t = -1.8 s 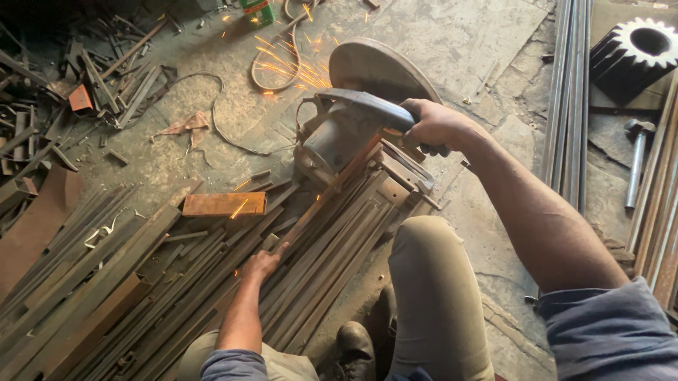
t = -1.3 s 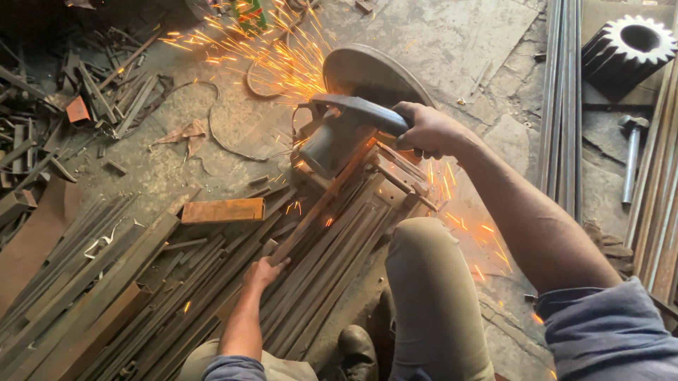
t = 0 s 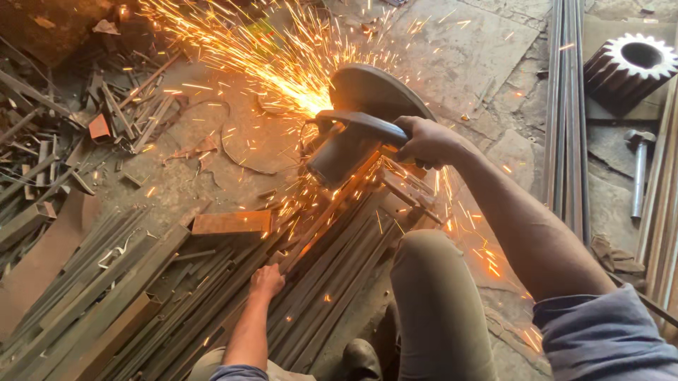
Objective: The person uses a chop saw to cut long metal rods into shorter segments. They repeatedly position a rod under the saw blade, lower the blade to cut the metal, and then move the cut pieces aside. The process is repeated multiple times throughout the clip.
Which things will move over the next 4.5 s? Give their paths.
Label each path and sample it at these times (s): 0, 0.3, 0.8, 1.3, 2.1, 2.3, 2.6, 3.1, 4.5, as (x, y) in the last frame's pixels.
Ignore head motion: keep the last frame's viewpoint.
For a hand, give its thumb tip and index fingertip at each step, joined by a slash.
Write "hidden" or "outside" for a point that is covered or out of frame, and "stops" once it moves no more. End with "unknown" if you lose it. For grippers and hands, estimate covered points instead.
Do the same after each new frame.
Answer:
chop saw with pivoting head: (363, 126) (363, 126) (365, 125) (365, 127) (362, 127) (362, 129) (359, 132) (341, 84) (320, 127)
long rusty angle iron bar: (290, 259) (289, 259) (288, 261) (289, 263) (289, 263) (289, 264) (287, 268) (281, 267) (21, 321)
left hand: (285, 275)/(277, 270) (285, 274)/(276, 269) (281, 275)/(275, 272) (278, 271)/(277, 272) (280, 269)/(278, 271) (280, 271)/(278, 272) (274, 271)/(273, 272) (278, 280)/(269, 272) outside
right hand: (397, 160)/(390, 133) (398, 159)/(391, 133) (395, 160)/(388, 134) (396, 160)/(389, 132) (397, 164)/(388, 134) (398, 166)/(390, 136) (406, 114)/(412, 109) (292, 30)/(303, 9) outside

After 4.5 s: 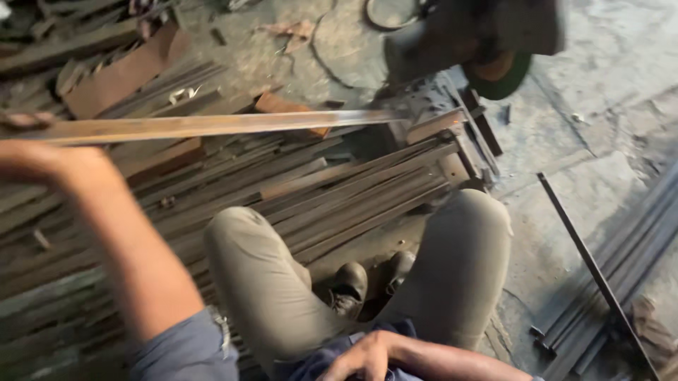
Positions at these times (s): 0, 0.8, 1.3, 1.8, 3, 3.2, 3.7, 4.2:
long rusty angle iron bar: (95, 131) (152, 148) (161, 151) (164, 157) (131, 178) (143, 180) (142, 185) (177, 184)
phone in reddish-brown case: hidden outside outside hidden (330, 332) hidden hidden hidden
left hand: outside/(25, 122) (85, 143)/(102, 142) (103, 146)/(110, 144) (108, 154)/(118, 152) (113, 165)/(133, 173) (117, 168)/(138, 175) (117, 172)/(138, 180) (110, 171)/(131, 178)
right hand: outside (373, 375)/outside outside outside (340, 368)/(320, 303) outside outside (284, 180)/(288, 167)

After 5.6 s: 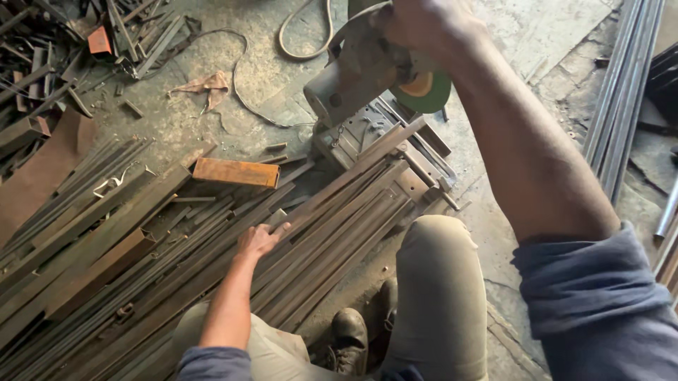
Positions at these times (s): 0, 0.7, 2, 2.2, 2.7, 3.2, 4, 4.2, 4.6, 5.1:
chop saw with pivoting head: (381, 61) (398, 82) (402, 93) (402, 93) (403, 94) (404, 94) (409, 89) (407, 90) (411, 94) (409, 96)
left hand: (288, 225)/(272, 231) (287, 221)/(270, 228) (288, 222)/(272, 227) (283, 231)/(270, 224) stops
right hand: (377, 27)/(391, 6) (432, 123)/(422, 76) (438, 140)/(428, 97) (438, 139)/(431, 92) (436, 138)/(430, 100) (433, 136)/(433, 113) (434, 128)/(433, 106) (434, 128)/(432, 102) (437, 135)/(435, 107) (435, 138)/(437, 109)

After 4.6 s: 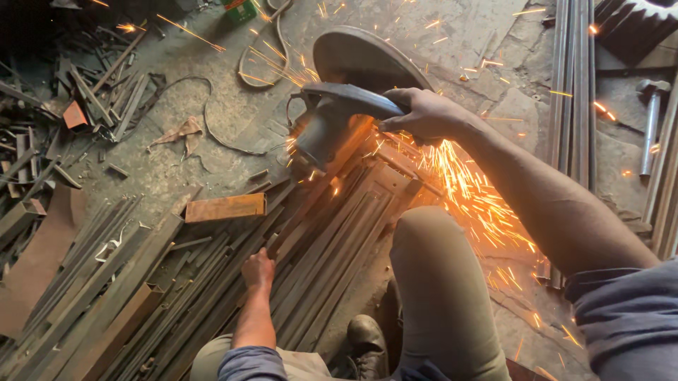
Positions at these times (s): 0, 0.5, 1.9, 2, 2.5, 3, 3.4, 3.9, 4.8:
chop saw with pivoting head: (353, 96) (353, 99) (346, 58) (346, 64) stops
long rusty angle iron bar: (274, 247) (275, 248) (254, 251) (260, 240) (429, 174) outside (666, 235) (661, 240) (588, 176)
left hand: (273, 252)/(266, 254) (276, 254)/(267, 253) (253, 262)/(246, 249) (255, 252)/(249, 242) (464, 188)/(467, 167) (272, 201)/(254, 181) (187, 222)/(168, 215) (260, 214)/(238, 210) (297, 249)/(290, 246)
right hand: (383, 131)/(377, 104) (383, 134)/(380, 104) (268, 5)/outside (227, 107)/(226, 59) (334, 173)/(330, 147) (665, 180)/(661, 156) (659, 247)/(652, 219) (642, 204)/(655, 182) (294, 236)/(275, 210)

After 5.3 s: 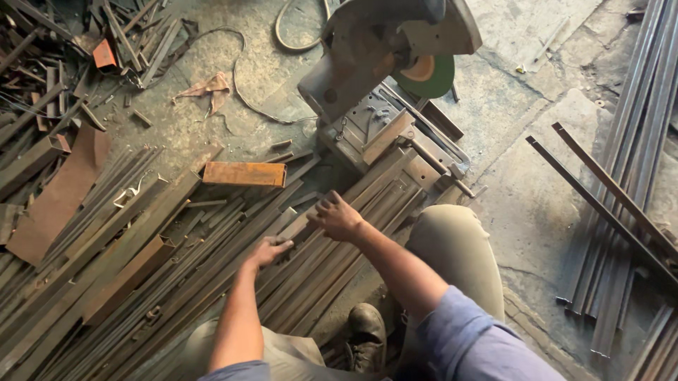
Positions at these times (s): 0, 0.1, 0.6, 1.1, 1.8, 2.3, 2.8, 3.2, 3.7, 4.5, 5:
chop saw with pivoting head: (386, 48) (386, 48) (386, 48) (386, 48) (371, 80) (375, 97) (376, 99) stops
long rusty angle iron bar: (280, 243) (281, 243) (300, 253) (290, 236) (294, 232) stops
left hand: (293, 242)/(292, 244) (293, 242)/(295, 245) (311, 266)/(297, 249) (299, 239)/(287, 231) (287, 231)/(285, 219) (289, 230)/(288, 225) (289, 229)/(287, 224) (292, 230)/(289, 226) (299, 232)/(291, 224) (301, 236)/(294, 227) (308, 232)/(293, 224)
right hand: (326, 238)/(309, 216) (319, 221)/(313, 213) (348, 227)/(339, 213) (300, 190)/(279, 157) (389, 92)/(395, 56) (409, 138)/(403, 104) (407, 141)/(405, 96) (409, 139)/(409, 96) (411, 140)/(408, 96) (410, 142)/(412, 104) (410, 146)/(413, 107)

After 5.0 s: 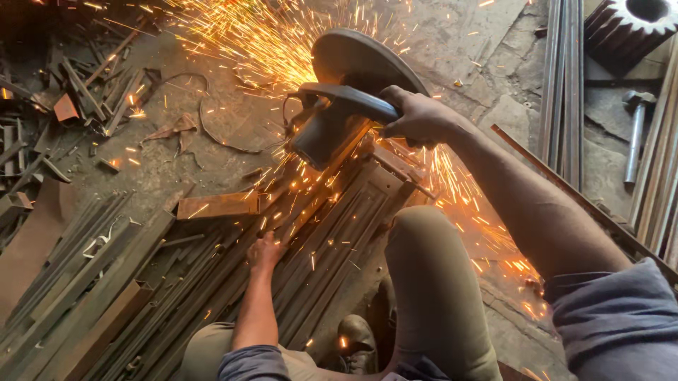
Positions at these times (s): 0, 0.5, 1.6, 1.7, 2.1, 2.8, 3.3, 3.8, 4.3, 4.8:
chop saw with pivoting head: (350, 99) (354, 98) (355, 103) (355, 103) (335, 70) stops
long rusty angle iron bar: (278, 240) (277, 238) (278, 241) (278, 241) (279, 236) (291, 231) outside (36, 322) (171, 272) (246, 259)
left hand: (288, 236)/(272, 230) (280, 236)/(271, 228) (275, 238)/(271, 232) (277, 238)/(271, 232) (282, 240)/(274, 235) (304, 229)/(288, 215) (49, 205)/(53, 204) (123, 266)/(74, 251) (219, 254)/(209, 248) (261, 257)/(253, 252)
right hand: (382, 136)/(380, 102) (386, 137)/(383, 98) (386, 142)/(383, 104) (385, 141)/(382, 104) (323, 36)/(338, 23) (280, 151)/(278, 116) (230, 311)/(218, 250) (216, 287)/(223, 271) (260, 262)/(271, 243) (280, 242)/(283, 231)

